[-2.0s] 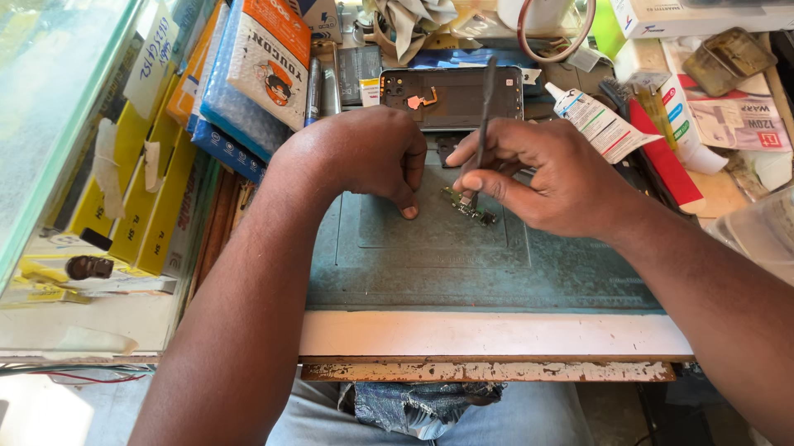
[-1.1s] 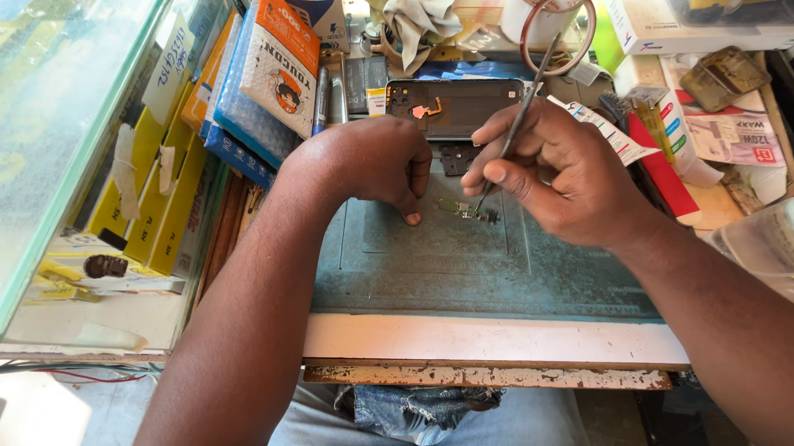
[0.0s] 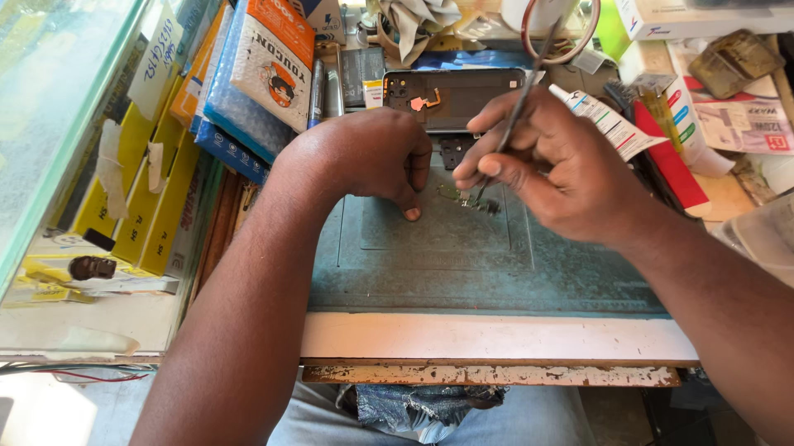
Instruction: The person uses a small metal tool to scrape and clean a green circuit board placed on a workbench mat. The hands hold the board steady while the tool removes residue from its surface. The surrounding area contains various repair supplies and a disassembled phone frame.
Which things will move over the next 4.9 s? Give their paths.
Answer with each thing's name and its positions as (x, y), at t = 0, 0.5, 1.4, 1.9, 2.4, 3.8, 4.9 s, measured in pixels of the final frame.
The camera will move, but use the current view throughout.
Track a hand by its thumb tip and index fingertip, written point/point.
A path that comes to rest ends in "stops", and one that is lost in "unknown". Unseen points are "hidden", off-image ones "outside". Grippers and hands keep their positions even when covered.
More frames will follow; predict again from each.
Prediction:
black metal tweezers: (512, 120) (513, 127) (493, 135) (512, 136) (511, 140) (523, 124) (514, 133)
small green circuit board: (469, 199) (469, 198) (477, 211) (475, 209) (461, 214) (469, 201) (483, 202)
right hand: (484, 163)/(476, 128) (490, 165)/(479, 134) (476, 179)/(461, 160) (493, 173)/(478, 163) (484, 177)/(464, 155) (490, 168)/(472, 140) (489, 161)/(480, 135)

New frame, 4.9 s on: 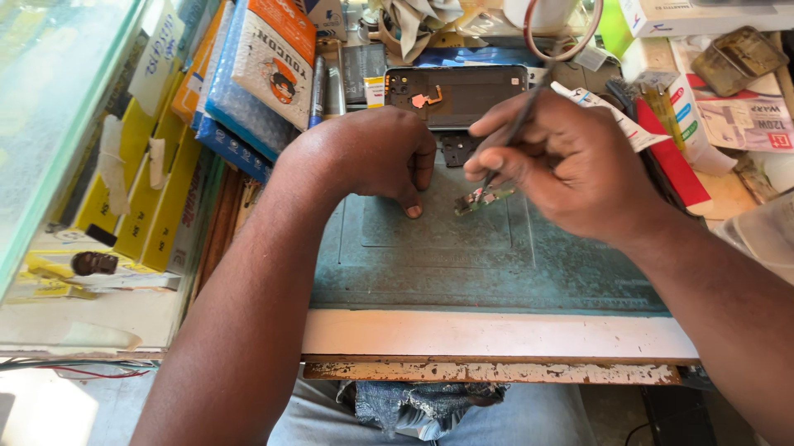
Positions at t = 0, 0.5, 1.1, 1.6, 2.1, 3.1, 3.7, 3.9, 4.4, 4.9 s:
black metal tweezers: (515, 128) (533, 106) (523, 117) (512, 127) (503, 127) (503, 134) (508, 128) (506, 134) (502, 134) (495, 140)
small green circuit board: (484, 198) (476, 206) (478, 204) (477, 205) (482, 205) (477, 208) (481, 214) (475, 219) (466, 217) (461, 215)
left hand: (410, 216)/(416, 188) (411, 215)/(417, 185) (409, 215)/(417, 187) (408, 215)/(414, 185) (410, 215)/(418, 181) (409, 217)/(417, 183) (410, 218)/(416, 185) (412, 215)/(418, 181) (425, 217)/(435, 169) (429, 216)/(444, 174)
right hand: (490, 156)/(480, 130) (494, 151)/(485, 116) (482, 167)/(467, 132) (479, 168)/(462, 137) (475, 171)/(460, 166) (479, 174)/(462, 155) (485, 170)/(468, 146) (481, 179)/(466, 158) (473, 184)/(458, 164) (465, 184)/(452, 163)

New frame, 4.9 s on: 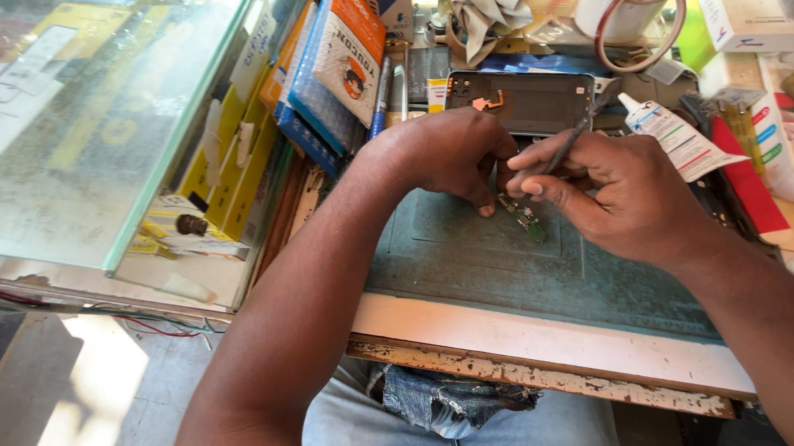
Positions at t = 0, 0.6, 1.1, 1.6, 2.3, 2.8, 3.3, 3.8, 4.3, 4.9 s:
black metal tweezers: (567, 146) (566, 142) (578, 140) (566, 139) (556, 141) (580, 125) (585, 127) (598, 128) (581, 127) (590, 117)
small green circuit board: (522, 217) (538, 220) (535, 215) (534, 220) (531, 222) (531, 212) (537, 213) (542, 209) (537, 211) (534, 203)
left hand: (487, 215)/(505, 177) (498, 219)/(502, 184) (495, 222)/(495, 189) (494, 223)/(500, 187) (493, 225)/(503, 188) (487, 223)/(491, 186) (480, 223)/(474, 190) (473, 224)/(460, 189) stops
right hand: (530, 187)/(520, 165) (536, 184)/(522, 164) (538, 180)/(528, 166) (536, 182)/(525, 167) (532, 186)/(520, 175) (540, 173)/(529, 161) (548, 172)/(535, 160) (560, 165)/(548, 150) (542, 175)/(533, 157) (554, 158)/(547, 141)

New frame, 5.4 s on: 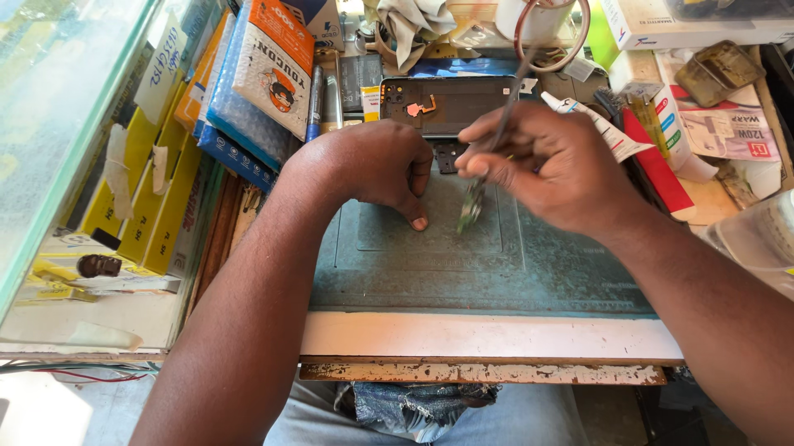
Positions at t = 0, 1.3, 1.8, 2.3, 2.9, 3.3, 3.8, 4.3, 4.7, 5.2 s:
black metal tweezers: (506, 118) (488, 138) (517, 129) (502, 133) (520, 121) (509, 126) (496, 133) (510, 123) (505, 120) (493, 139)
right hand: (481, 166)/(470, 144) (466, 189)/(452, 164) (471, 180)/(460, 154) (470, 184)/(455, 148) (474, 171)/(460, 128) (475, 176)/(463, 123) (472, 187)/(458, 127) (480, 170)/(473, 126) (473, 177)/(461, 113) (464, 191)/(452, 125)

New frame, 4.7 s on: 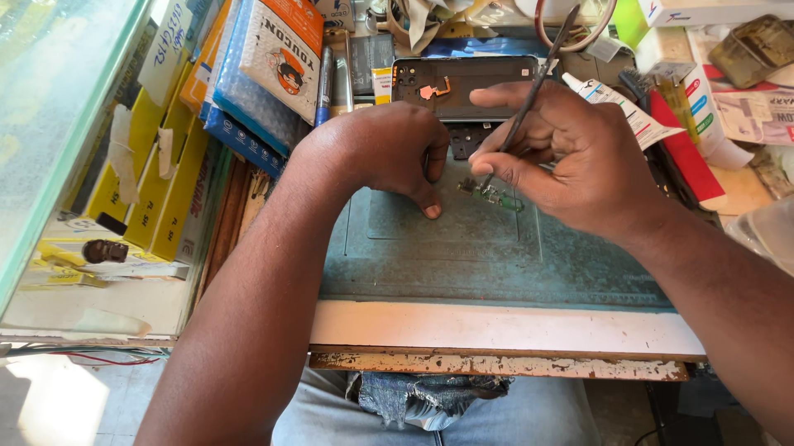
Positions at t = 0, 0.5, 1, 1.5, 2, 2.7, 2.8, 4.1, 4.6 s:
black metal tweezers: (528, 103) (515, 124) (516, 116) (520, 115) (510, 121) (511, 121) (524, 118) (528, 114) (527, 113)
right hand: (491, 164)/(481, 95) (481, 178)/(471, 108) (484, 174)/(469, 98) (484, 172)/(471, 96) (484, 171)/(470, 114) (483, 182)/(484, 170) (487, 179)/(485, 170) (492, 156)/(479, 139) (489, 165)/(474, 139)

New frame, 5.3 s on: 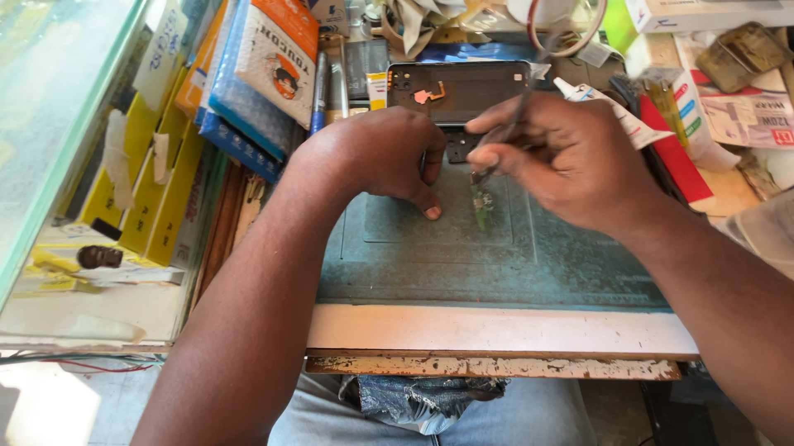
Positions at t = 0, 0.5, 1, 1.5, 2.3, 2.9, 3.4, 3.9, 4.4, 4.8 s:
black metal tweezers: (520, 111) (510, 114) (532, 105) (531, 112) (514, 127) (519, 127) (523, 130) (515, 127) (522, 130) (528, 118)
left hand: (428, 219)/(417, 182) (428, 217)/(417, 181) (428, 219)/(417, 185) (427, 219)/(416, 183) (431, 219)/(418, 182) (425, 227)/(425, 182) (413, 212)/(401, 178) (417, 211)/(410, 177) stops
right hand: (486, 155)/(476, 130) (486, 162)/(476, 141) (490, 150)/(483, 124) (490, 154)/(480, 128) (483, 173)/(473, 162) (488, 160)/(475, 142) (490, 168)/(480, 145) (488, 175)/(474, 149) (488, 167)/(476, 141) (486, 165)/(472, 134)

